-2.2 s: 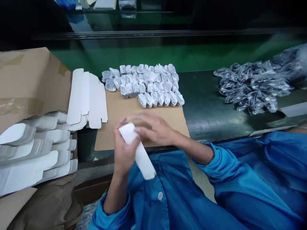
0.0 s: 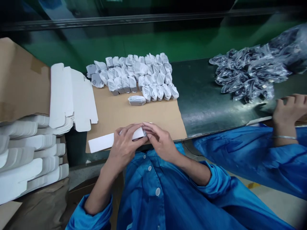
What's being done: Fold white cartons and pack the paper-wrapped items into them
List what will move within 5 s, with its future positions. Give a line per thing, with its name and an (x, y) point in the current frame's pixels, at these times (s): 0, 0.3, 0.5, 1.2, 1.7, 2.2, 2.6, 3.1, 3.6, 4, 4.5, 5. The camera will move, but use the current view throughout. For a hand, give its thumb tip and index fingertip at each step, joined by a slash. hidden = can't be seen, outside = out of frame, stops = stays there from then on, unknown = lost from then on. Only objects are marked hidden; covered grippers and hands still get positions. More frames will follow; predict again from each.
white carton: (118, 139) (149, 121) (208, 108) (212, 106) hidden hidden hidden hidden hidden hidden hidden hidden
white carton: hidden hidden (44, 100) (131, 138) (138, 136) (141, 135) (144, 134) (128, 123) (121, 159) (126, 156) (129, 156) (118, 137)
paper-wrapped item: (137, 100) (137, 100) (137, 100) (137, 100) (137, 100) (137, 100) (137, 100) (137, 100) (137, 100) (137, 100) (137, 100) (132, 104)
left hand: (136, 138)/(147, 137) (126, 131)/(128, 123) (84, 120)/(63, 113) (99, 144)/(87, 129) (115, 142)/(115, 137) (117, 140)/(117, 137) (118, 138)/(120, 138) (120, 147)/(97, 127) (134, 140)/(122, 127) (138, 140)/(123, 125) (140, 142)/(123, 122) (104, 121)/(92, 114)
right hand: (148, 134)/(140, 123) (172, 108)/(169, 96) (206, 83)/(205, 78) (151, 128)/(139, 126) (145, 143)/(137, 122) (147, 139)/(141, 121) (149, 139)/(143, 124) (145, 130)/(142, 116) (129, 125)/(122, 121) (121, 133)/(124, 127) (126, 140)/(120, 138) (134, 104)/(130, 101)

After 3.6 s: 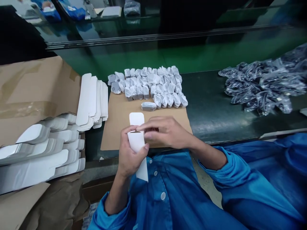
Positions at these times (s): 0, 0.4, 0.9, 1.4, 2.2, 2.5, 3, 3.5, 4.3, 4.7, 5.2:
white carton: (139, 152) (142, 152) (144, 154) (132, 137) (128, 133) (128, 135) (123, 139) (123, 142) (135, 139) (169, 127) (210, 112)
white carton: hidden hidden hidden hidden hidden hidden hidden hidden hidden (85, 97) (111, 106)
paper-wrapped item: (149, 106) (149, 106) (149, 106) (144, 110) (167, 124) (156, 134) (152, 132) (150, 136) hidden hidden hidden
left hand: (146, 141)/(136, 128) (149, 142)/(137, 127) (150, 144)/(137, 125) (120, 122)/(110, 115) (144, 139)/(153, 137) (143, 140)/(149, 144) (144, 136)/(149, 139) (145, 143)/(152, 145) (159, 145)/(165, 145) (103, 111)/(89, 100) (117, 128)/(115, 118)
right hand: (144, 126)/(138, 123) (138, 132)/(139, 128) (140, 140)/(135, 138) (147, 109)/(143, 106) (172, 130)/(167, 121) (161, 138)/(155, 129) (155, 134)/(150, 127) (156, 141)/(149, 133) (154, 137)/(153, 139) unknown

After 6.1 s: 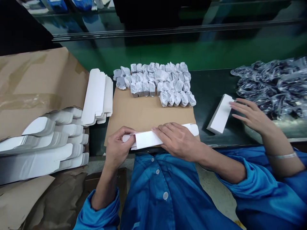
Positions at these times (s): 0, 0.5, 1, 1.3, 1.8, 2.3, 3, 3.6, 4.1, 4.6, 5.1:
white carton: (158, 137) (142, 140) (152, 151) (153, 150) (154, 154) (144, 131) (133, 136) (135, 137) (133, 138) (136, 145) (153, 130)
paper-wrapped item: (164, 99) (164, 99) (164, 99) (164, 99) (164, 99) (160, 100) (156, 102) (168, 130) (157, 130) (157, 134) hidden
left hand: (134, 134)/(134, 132) (150, 130)/(133, 118) (156, 141)/(149, 132) (158, 139)/(140, 120) (160, 143)/(152, 123) (132, 116)/(125, 111) (149, 137)/(147, 121) (146, 138)/(161, 134) (145, 139)/(153, 141) (148, 146)/(159, 141) (158, 133)/(167, 121)
right hand: (162, 138)/(154, 128) (149, 149)/(146, 128) (160, 111)/(158, 120) (150, 131)/(149, 127) (155, 140)/(148, 136) (161, 110)/(155, 98) (160, 106)/(157, 104) (174, 132)/(167, 124) (161, 132)/(155, 122) (162, 136)/(156, 121) (174, 119)/(171, 105)

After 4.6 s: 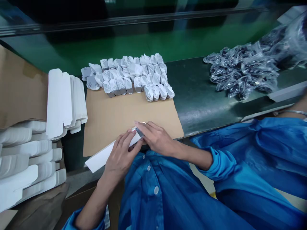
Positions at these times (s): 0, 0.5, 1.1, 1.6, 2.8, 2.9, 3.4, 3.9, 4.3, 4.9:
white carton: (114, 150) (128, 131) (189, 105) (189, 105) (189, 105) (189, 105) hidden hidden hidden hidden
white carton: hidden (41, 103) (76, 103) (132, 136) (131, 151) (133, 152) (136, 153) (134, 156) (133, 155) (119, 131)
left hand: (132, 146)/(142, 140) (138, 133)/(142, 119) (89, 122)/(84, 112) (111, 136)/(111, 131) (137, 135)/(121, 120) (140, 139)/(127, 124) (144, 140)/(131, 127) (142, 142)/(126, 119) (141, 143)/(129, 118) (102, 119)/(88, 110)
right hand: (144, 134)/(136, 120) (151, 115)/(148, 101) (129, 121)/(126, 108) (145, 142)/(139, 127) (133, 139)/(125, 125) (135, 135)/(127, 130) (132, 132)/(132, 127) (135, 138)/(128, 135) (136, 140)/(128, 136) (150, 103)/(142, 98)

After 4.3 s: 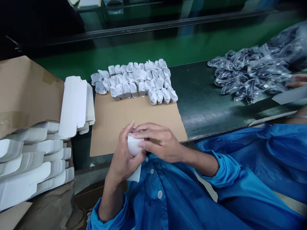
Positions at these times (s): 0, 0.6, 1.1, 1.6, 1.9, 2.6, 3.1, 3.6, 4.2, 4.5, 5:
white carton: (135, 157) (123, 133) (117, 137) (120, 138) (121, 138) (117, 142) (117, 146) (117, 143) (181, 110) (185, 106) (185, 106)
white carton: hidden hidden hidden hidden hidden hidden hidden hidden (73, 102) (112, 107) (139, 138)
paper-wrapped item: (153, 97) (151, 96) (140, 108) (156, 118) (158, 116) (147, 133) (147, 138) hidden hidden hidden hidden
left hand: (144, 145)/(132, 121) (108, 122)/(96, 113) (132, 137)/(132, 124) (134, 140)/(150, 137) (134, 141)/(147, 141) (134, 143)/(144, 142) (136, 146)/(147, 146) (139, 142)/(149, 139) (80, 119)/(80, 114) (114, 134)/(110, 125) (116, 136)/(117, 132)
right hand: (138, 142)/(131, 138) (153, 106)/(145, 101) (144, 111)/(140, 107) (158, 121)/(154, 113) (162, 121)/(160, 112) (150, 137)/(144, 132) (152, 142)/(146, 139) (143, 139)/(138, 132) (180, 101)/(179, 91) (122, 121)/(120, 115) (146, 144)/(140, 123)

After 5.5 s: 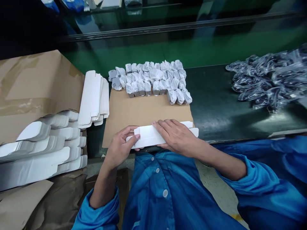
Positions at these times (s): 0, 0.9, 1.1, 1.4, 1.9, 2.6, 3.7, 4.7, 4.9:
white carton: (158, 135) (143, 138) (148, 146) (151, 150) (150, 151) (142, 134) (129, 136) (156, 125) (214, 113)
paper-wrapped item: (172, 96) (172, 96) (172, 96) (172, 96) (172, 96) (171, 95) (158, 130) hidden hidden
left hand: (141, 135)/(140, 129) (150, 129)/(133, 116) (152, 133)/(142, 121) (156, 138)/(149, 128) (156, 137)/(142, 115) (130, 116)/(121, 107) (145, 138)/(154, 141) (146, 132)/(144, 120) (107, 111)/(93, 99)
right hand: (159, 142)/(153, 123) (148, 146)/(146, 122) (154, 136)/(146, 123) (158, 110)/(157, 118) (151, 129)/(148, 128) (170, 100)/(169, 95) (163, 133)/(154, 126) (170, 118)/(168, 107) (218, 93)/(215, 84)

